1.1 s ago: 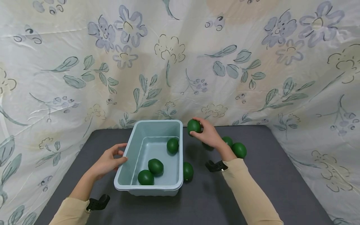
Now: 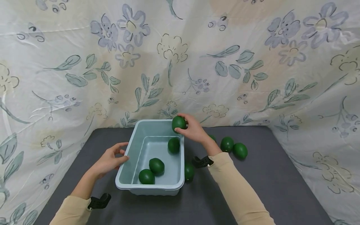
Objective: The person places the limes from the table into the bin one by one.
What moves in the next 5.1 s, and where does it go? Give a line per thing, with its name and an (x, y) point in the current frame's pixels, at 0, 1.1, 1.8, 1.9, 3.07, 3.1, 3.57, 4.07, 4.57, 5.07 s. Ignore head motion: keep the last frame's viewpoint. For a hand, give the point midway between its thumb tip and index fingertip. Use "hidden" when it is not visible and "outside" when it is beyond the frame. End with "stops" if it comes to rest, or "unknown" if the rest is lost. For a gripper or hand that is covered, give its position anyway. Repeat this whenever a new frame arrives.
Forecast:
green lime: (179, 124) (163, 128) (150, 155) stops
right hand: (177, 122) (160, 126) (163, 124) (165, 124) (188, 146) (188, 147) (189, 157) (186, 164) (185, 167) (185, 169)

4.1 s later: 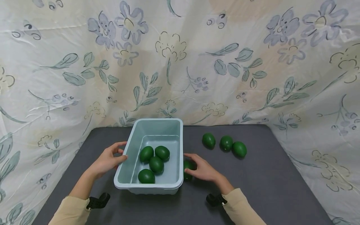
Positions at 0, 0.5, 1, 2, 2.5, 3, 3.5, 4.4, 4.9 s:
green lime: (188, 170) (188, 168) (189, 169) (195, 154) (197, 146) (193, 138) (189, 131) (180, 126) (174, 127)
right hand: (185, 163) (184, 166) (184, 168) (193, 153) (195, 144) (192, 136) (188, 129) (178, 123) (172, 124)

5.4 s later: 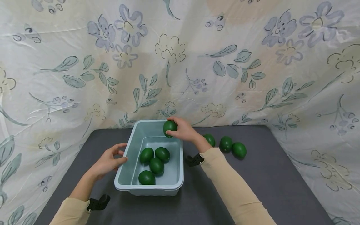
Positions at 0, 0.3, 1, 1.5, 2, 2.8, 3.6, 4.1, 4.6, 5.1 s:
green lime: (170, 128) (170, 128) (162, 143) stops
right hand: (167, 125) (167, 125) (176, 124) (186, 129) (201, 131) (229, 136) (239, 143) (239, 145) (240, 147) (243, 144)

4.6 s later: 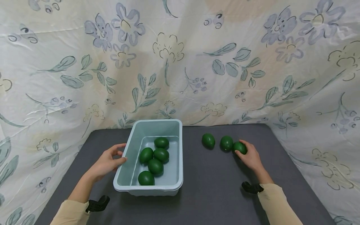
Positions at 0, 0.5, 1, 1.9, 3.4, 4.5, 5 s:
green lime: (240, 148) (242, 146) (236, 141) (220, 135) (192, 127) (171, 126) (167, 128)
right hand: (240, 146) (243, 143) (237, 139) (220, 133) (191, 126) (170, 125) (166, 126)

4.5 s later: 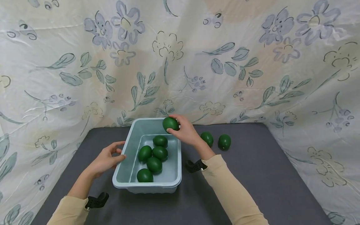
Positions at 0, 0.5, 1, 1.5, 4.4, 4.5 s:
green lime: (170, 124) (166, 126) (169, 144) stops
right hand: (169, 123) (165, 124) (166, 124) (176, 123) (224, 138) (224, 138)

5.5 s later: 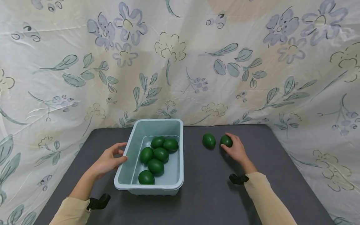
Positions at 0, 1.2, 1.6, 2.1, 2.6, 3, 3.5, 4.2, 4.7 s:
green lime: (226, 142) (216, 139) (209, 136) (202, 133) (196, 133) (189, 138) (182, 145) (171, 156) (166, 163)
right hand: (226, 139) (214, 137) (207, 135) (200, 132) (193, 133) (186, 139) (179, 146) (168, 158) (162, 165)

